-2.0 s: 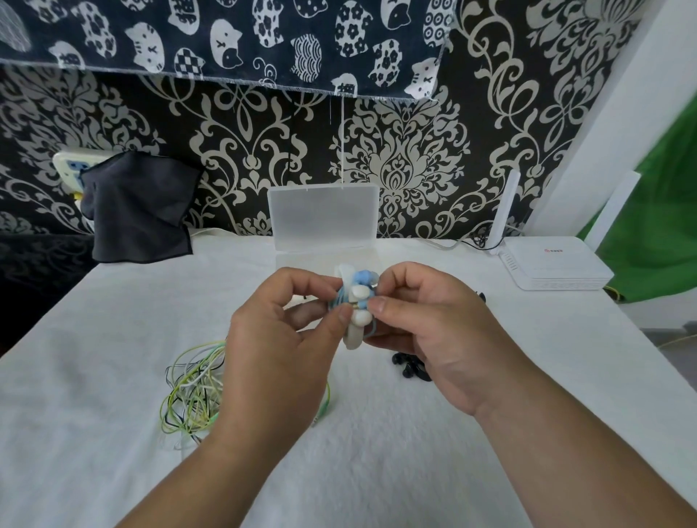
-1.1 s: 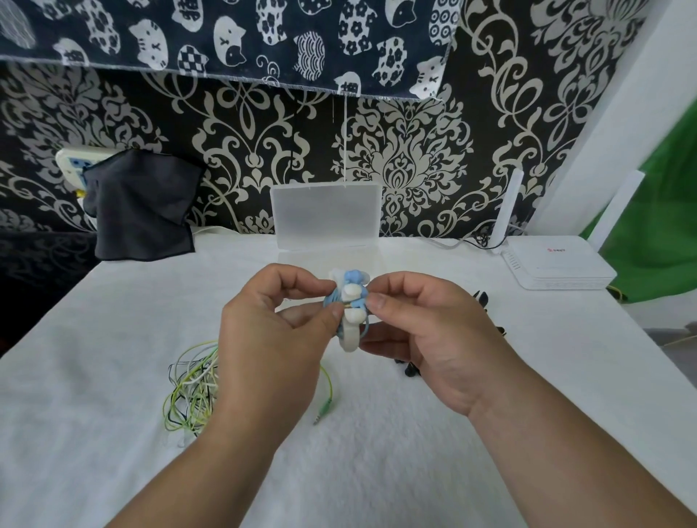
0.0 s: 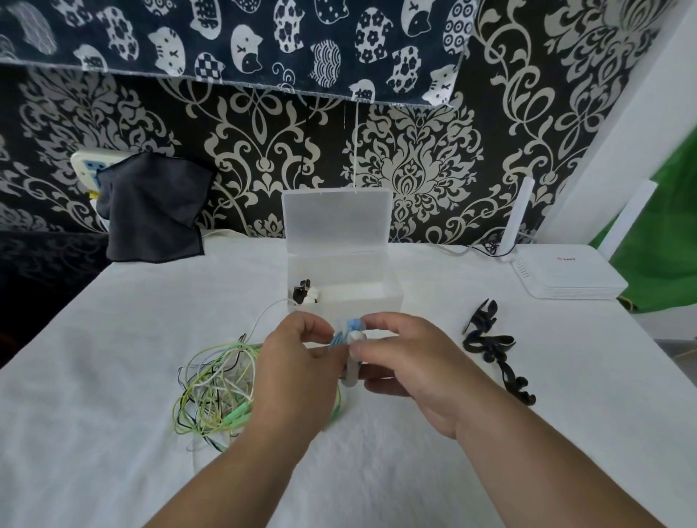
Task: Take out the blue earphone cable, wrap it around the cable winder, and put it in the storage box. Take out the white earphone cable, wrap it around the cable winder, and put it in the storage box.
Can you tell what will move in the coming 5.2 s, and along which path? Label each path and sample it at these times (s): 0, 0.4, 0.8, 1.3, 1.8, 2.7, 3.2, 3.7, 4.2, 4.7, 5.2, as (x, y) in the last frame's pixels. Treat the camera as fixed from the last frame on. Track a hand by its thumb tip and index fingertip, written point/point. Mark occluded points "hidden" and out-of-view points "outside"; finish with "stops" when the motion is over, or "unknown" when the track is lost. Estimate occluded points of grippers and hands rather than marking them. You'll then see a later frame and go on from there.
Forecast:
blue earphones wound on white winder: (352, 346) (358, 297) (330, 287) stops
tangle of green, yellow and white earphones: (223, 394) (223, 394) (223, 394) (223, 394) (245, 414) (288, 357) (306, 375) (269, 359) (259, 376) (333, 439) (302, 404)
black-and-white striped earphone cable: (218, 365) (218, 365) (218, 365) (218, 365) (318, 379) (429, 288) (409, 276) (410, 265) (409, 328) (428, 278) (441, 259)
left hand: (345, 346)/(335, 335) (279, 283)/(278, 274) (207, 272)/(203, 264) (236, 296)/(237, 286) (280, 379)/(279, 346) (203, 337)/(229, 318) (313, 355)/(325, 266) (258, 268)/(273, 288) (259, 325)/(250, 298) (392, 368)/(379, 361) (334, 344)/(326, 362)
right hand: (350, 349)/(351, 324) (349, 308)/(355, 284) (335, 291)/(340, 286) (335, 294)/(330, 306) (333, 368)/(326, 352) (472, 273)/(464, 282) (426, 302)/(394, 284) (459, 274)/(453, 284) (426, 340)/(440, 364) (460, 259)/(457, 296) (556, 233)/(488, 221)

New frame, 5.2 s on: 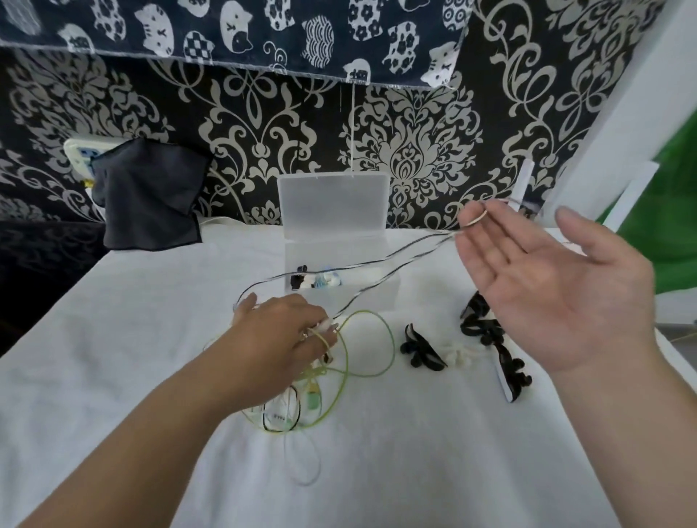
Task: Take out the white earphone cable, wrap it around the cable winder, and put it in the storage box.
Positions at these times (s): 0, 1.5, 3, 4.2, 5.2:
tangle of green, yellow and white earphones: (300, 386) (287, 394) (301, 373) (318, 336) (330, 365)
black-and-white striped earphone cable: (436, 240) (399, 451) (434, 379) (420, 392) (395, 369)
left hand: (330, 327)/(323, 345) (255, 330)/(244, 355) (311, 313)/(325, 325) (304, 298)/(306, 292) (335, 318)/(323, 332)
right hand: (551, 210)/(484, 201) (329, 368)/(320, 377) (450, 314)/(438, 277) (371, 303)/(420, 296) (353, 275)/(374, 295)

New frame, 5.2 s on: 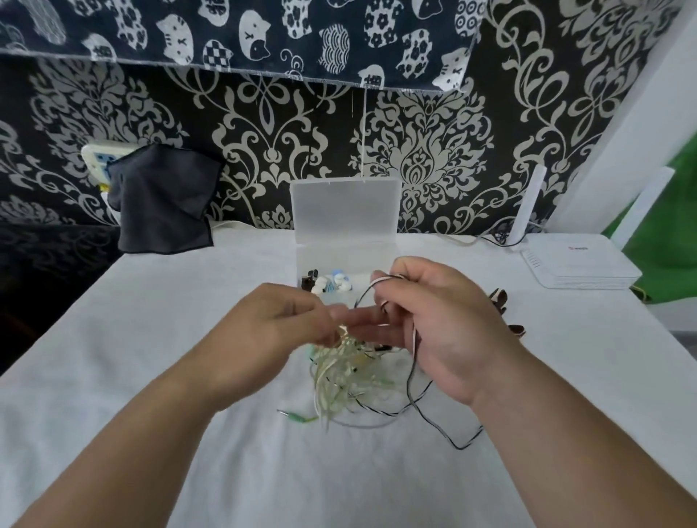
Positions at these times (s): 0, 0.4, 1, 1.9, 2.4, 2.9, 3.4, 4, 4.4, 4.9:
tangle of green, yellow and white earphones: (346, 370) (346, 342) (324, 354) (334, 354) (329, 353) (328, 359) (326, 357) (329, 328) (346, 322) (335, 321)
black-and-white striped earphone cable: (412, 376) (427, 353) (417, 364) (395, 401) (393, 401) (392, 402) (390, 400) (388, 394) (383, 392) (398, 397)
left hand: (352, 324)/(338, 337) (342, 322)/(326, 319) (319, 315)/(293, 290) (329, 328)/(311, 291) (332, 310)/(304, 285) (332, 304)/(304, 289) (325, 298)/(298, 286) (295, 314)/(295, 305) (356, 311)/(309, 324) (329, 284)/(327, 293)
right hand: (368, 281)/(391, 301) (392, 252)/(398, 269) (400, 286)/(428, 282) (353, 315)/(345, 295) (351, 299)/(344, 299) (342, 318)/(337, 288) (355, 306)/(354, 327) (396, 263)/(390, 295) (384, 251)/(386, 289) (430, 243)/(430, 278)

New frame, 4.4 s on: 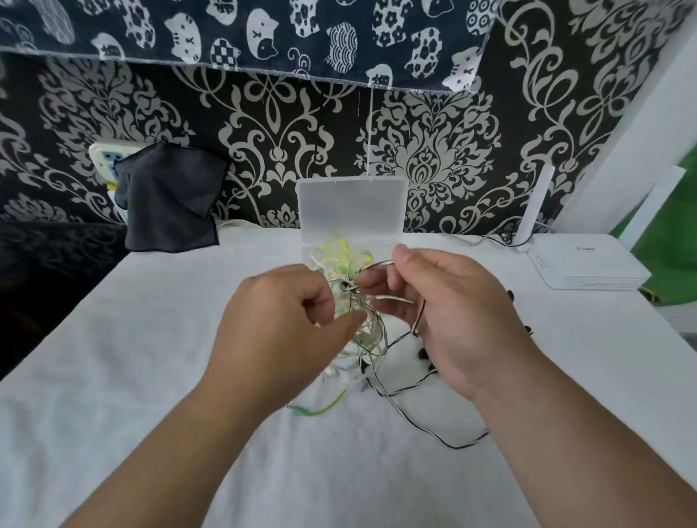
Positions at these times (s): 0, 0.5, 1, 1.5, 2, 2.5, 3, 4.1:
tangle of green, yellow and white earphones: (354, 321) (343, 321) (325, 326) (337, 338) (330, 351) (287, 339) (304, 334) (306, 343)
black-and-white striped earphone cable: (392, 392) (406, 397) (401, 393) (406, 386) (406, 387) (424, 389) (410, 422) (425, 371)
left hand: (364, 311)/(317, 323) (337, 283)/(335, 292) (284, 313)/(292, 284) (326, 308)/(323, 287) (351, 294)/(352, 299) (261, 275)/(273, 278) (268, 253)/(271, 254) (281, 297)/(263, 288)
right hand: (393, 250)/(394, 289) (438, 242)/(438, 277) (409, 247)/(406, 280) (439, 233)/(448, 267) (391, 270)/(388, 297) (458, 288)/(471, 306) (339, 372)/(351, 358) (416, 266)/(394, 268)

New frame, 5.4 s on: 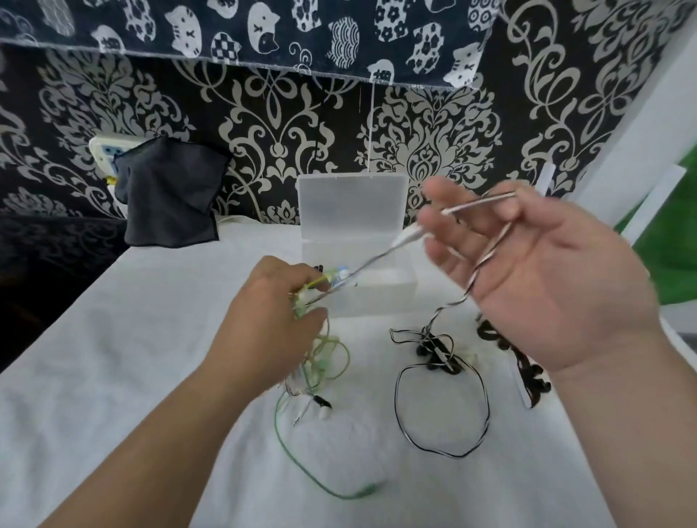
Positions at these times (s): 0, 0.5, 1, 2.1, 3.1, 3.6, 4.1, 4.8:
tangle of green, yellow and white earphones: (314, 354) (307, 338) (319, 343) (342, 333) (344, 362) (352, 369) (329, 367) (335, 371)
black-and-white striped earphone cable: (433, 343) (429, 364) (420, 376) (422, 345) (410, 351) (416, 346) (412, 396) (403, 386)
left hand: (324, 306)/(333, 286) (314, 291)/(307, 296) (318, 298)/(327, 284) (338, 311)/(332, 297) (342, 360)/(340, 327) (363, 337)/(368, 335) (329, 287)/(324, 300) (323, 286)/(315, 296)
right hand: (504, 193)/(512, 214) (450, 326)/(450, 320) (370, 284)/(363, 304) (447, 214)/(460, 249) (405, 262)/(374, 281) (461, 251)/(473, 269) (337, 328)/(378, 323) (368, 326)/(365, 329)

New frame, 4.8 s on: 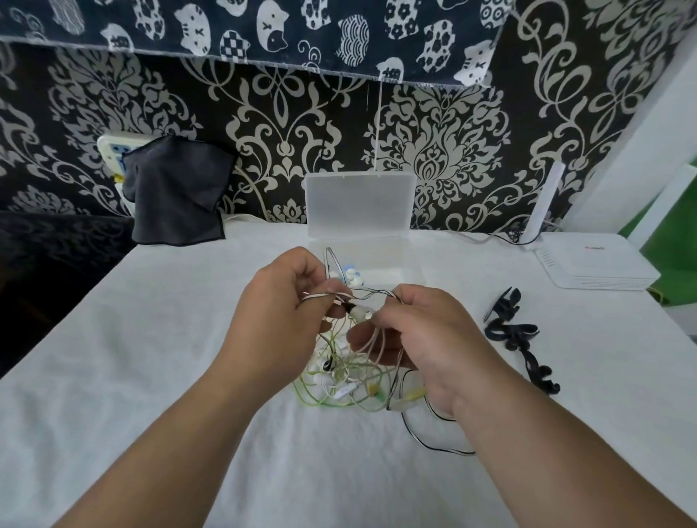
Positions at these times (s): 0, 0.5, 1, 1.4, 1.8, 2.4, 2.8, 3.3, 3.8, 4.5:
tangle of green, yellow and white earphones: (343, 370) (345, 372) (346, 368) (351, 376) (349, 368) (345, 363) (369, 379) (355, 359) (357, 358) (336, 360)
black-and-white striped earphone cable: (412, 386) (408, 380) (407, 375) (408, 373) (413, 372) (430, 368) (442, 358) (453, 357) (445, 364) (463, 350)
left hand: (331, 285)/(324, 295) (339, 303)/(331, 305) (332, 308)/(342, 280) (339, 322)/(349, 298) (324, 314)/(336, 285) (331, 305)/(330, 312) (370, 350)/(374, 343) (341, 313)/(342, 325) (343, 314)/(343, 323) (314, 300)/(310, 315)
right hand: (376, 325)/(374, 328) (365, 323)/(394, 315) (370, 314)/(404, 308) (366, 316)/(403, 311) (378, 310)/(410, 306) (427, 212)/(431, 264) (476, 205)/(495, 249) (480, 219)/(514, 259) (405, 274)/(390, 291) (529, 176)/(554, 232)

